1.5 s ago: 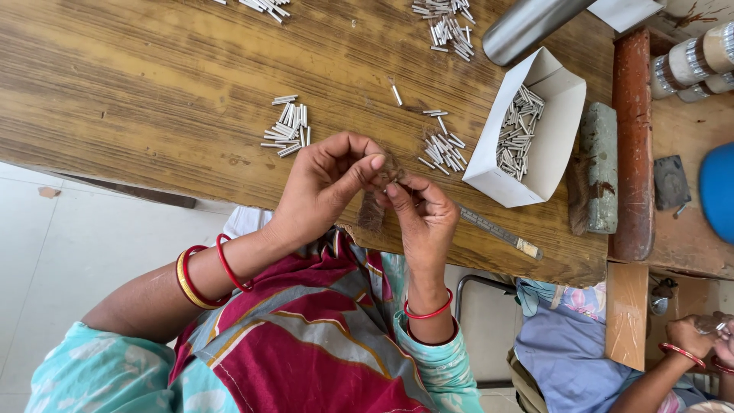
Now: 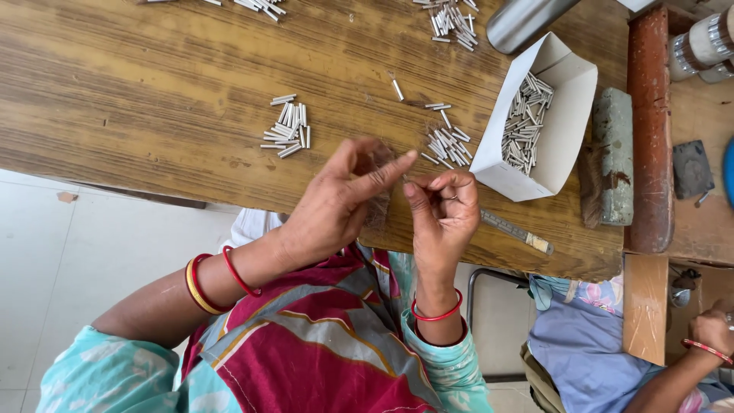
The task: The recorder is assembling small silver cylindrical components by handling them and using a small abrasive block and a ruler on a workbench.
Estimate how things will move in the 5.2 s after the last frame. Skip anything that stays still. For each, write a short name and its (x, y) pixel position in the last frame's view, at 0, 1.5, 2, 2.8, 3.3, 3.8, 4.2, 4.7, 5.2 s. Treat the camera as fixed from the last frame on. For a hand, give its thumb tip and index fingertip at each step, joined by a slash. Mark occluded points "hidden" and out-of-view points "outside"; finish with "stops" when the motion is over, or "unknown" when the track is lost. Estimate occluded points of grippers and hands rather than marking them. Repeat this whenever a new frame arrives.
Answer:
tuft of brown bristles: hidden hidden hidden (388, 176) (397, 175) (403, 173) (407, 171) (418, 171) (425, 166)
left hand: (362, 193)/(407, 150) (373, 150)/(386, 108) (368, 186)/(376, 182) (380, 186)/(387, 169) (386, 178)/(394, 184) (385, 170)/(396, 178) (381, 167)/(390, 175) (331, 111)/(329, 104) (288, 89)/(292, 87)
right hand: (409, 188)/(437, 187) (475, 165)/(446, 118) (389, 185)/(391, 169) (389, 187)/(392, 173) (397, 184)/(400, 175) (402, 175)/(400, 172) (422, 182)/(429, 157) (406, 172)/(408, 168) (417, 171)/(415, 171)

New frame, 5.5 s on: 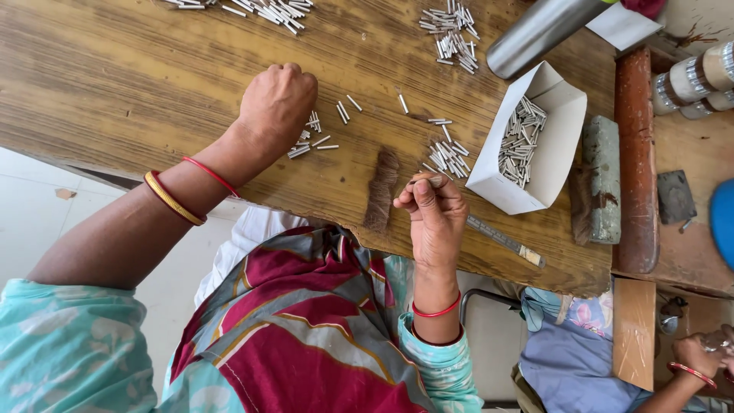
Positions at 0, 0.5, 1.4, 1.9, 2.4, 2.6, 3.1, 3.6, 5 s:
tuft of brown bristles: (429, 181) (430, 180) (427, 180) (415, 181) (413, 190) (409, 188) hidden hidden hidden
left hand: (294, 102)/(294, 98) (364, 142)/(376, 130) (385, 191)/(411, 145) (376, 193)/(408, 146) (371, 203)/(412, 154) (374, 203)/(411, 155) (392, 195)/(407, 144) (383, 185)/(391, 177) (366, 168)/(373, 127)
right hand: (423, 184)/(419, 184) (424, 184)/(425, 183) (418, 179)/(413, 178) (409, 181)/(408, 178) (406, 193)/(408, 184) (398, 193)/(402, 182) (405, 186)/(405, 175) (397, 190)/(414, 181) (456, 180)/(445, 140)

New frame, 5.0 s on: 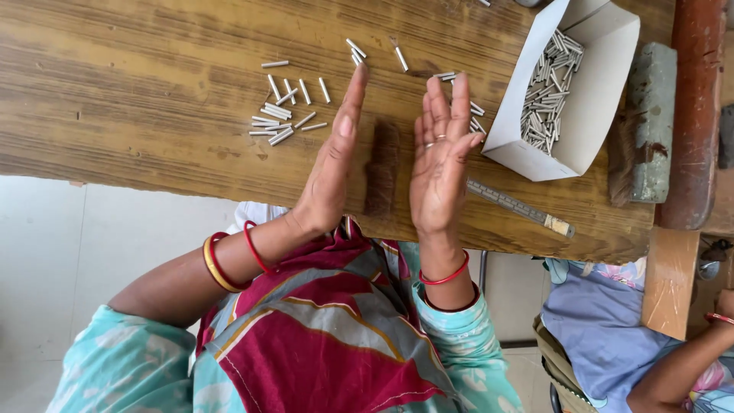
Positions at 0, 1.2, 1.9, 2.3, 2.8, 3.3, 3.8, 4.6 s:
tuft of brown bristles: hidden hidden hidden (389, 169) (391, 163) (398, 157) (408, 155) (429, 159)
left hand: (359, 133)/(368, 75) (356, 133)/(369, 80) (368, 183)/(373, 170) (374, 187)/(382, 167) (380, 178)/(383, 160) (384, 161)/(395, 167) (380, 150)/(391, 159) (363, 51)/(362, 51)
right hand: (473, 139)/(461, 84) (482, 146)/(453, 87) (386, 180)/(388, 161) (389, 180)/(390, 163) (387, 172)/(391, 157) (399, 167)/(403, 151) (414, 153)/(415, 147) (420, 159)/(417, 157)

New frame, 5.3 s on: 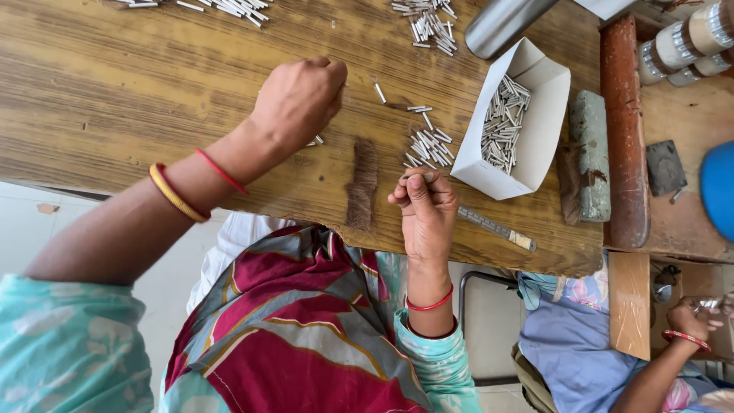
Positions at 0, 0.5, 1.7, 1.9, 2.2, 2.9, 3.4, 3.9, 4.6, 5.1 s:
small silver tube: hidden (375, 195) (384, 180) (388, 183) (390, 178) (376, 175) (384, 180) hidden hidden hidden
tuft of brown bristles: (422, 178) (409, 182) (400, 181) (400, 185) hidden hidden hidden hidden hidden hidden
left hand: (322, 90)/(323, 86) (377, 180)/(387, 184) (360, 200)/(394, 142) (362, 203)/(395, 144) (364, 197)/(393, 139) (370, 182)/(381, 158) (373, 183)/(382, 172) (348, 194)/(400, 147) (343, 151)/(355, 115) (359, 180)/(366, 174)
right hand: (415, 179)/(410, 177) (401, 183)/(403, 180) (393, 182)/(394, 174) (389, 186)/(391, 178) (394, 183)/(400, 158) (384, 186)/(392, 169) (385, 187)/(404, 173) (394, 178)/(417, 165) (447, 157)/(420, 114) (379, 178)/(380, 158)

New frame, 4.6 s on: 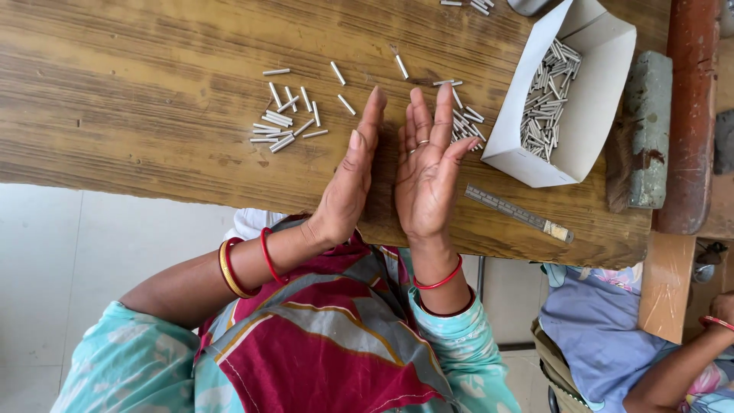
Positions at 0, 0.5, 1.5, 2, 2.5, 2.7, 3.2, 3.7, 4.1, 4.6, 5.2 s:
small silver tube: (337, 72) (337, 72) (337, 72) (337, 72) (337, 72) (337, 72) hidden hidden hidden (398, 215) (388, 193)
tuft of brown bristles: hidden hidden (398, 150) (400, 157) (406, 152) (408, 152) (429, 153) (446, 152) (435, 173) (438, 184) (414, 179)
left hand: (356, 136)/(370, 89) (375, 162)/(384, 155) (388, 162)/(394, 142) (387, 156)/(398, 164) (385, 150)/(394, 158) (380, 150)/(390, 155) (346, 84)/(355, 77) (386, 121)/(390, 102) (398, 167)/(412, 173) (383, 207)/(412, 161) (378, 203)/(401, 152)
right hand: (477, 140)/(447, 84) (397, 159)/(399, 137) (396, 160)/(399, 143) (402, 164)/(406, 154) (405, 157)/(404, 153) (449, 155)/(452, 139) (420, 156)/(418, 152) (438, 155)/(436, 153) (426, 172)/(427, 169) (429, 186)/(424, 183) (408, 183)/(407, 174)

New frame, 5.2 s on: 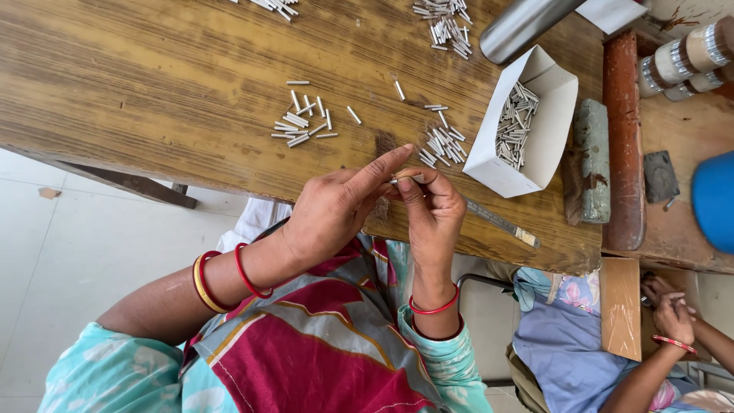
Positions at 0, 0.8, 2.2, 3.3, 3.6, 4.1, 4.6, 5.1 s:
left hand: (381, 195)/(405, 145) (373, 194)/(402, 144) (403, 168)/(408, 152) (354, 169)/(358, 128) (326, 163)/(349, 129) (356, 206)/(364, 194) (354, 216)/(357, 205) (356, 219)/(367, 199)
right hand: (404, 181)/(402, 175) (398, 181)/(402, 164) (431, 149)/(460, 141) (451, 174)/(435, 135) (455, 185)/(427, 141) (376, 200)/(378, 186) (370, 213)/(371, 196) (370, 212)/(371, 199)

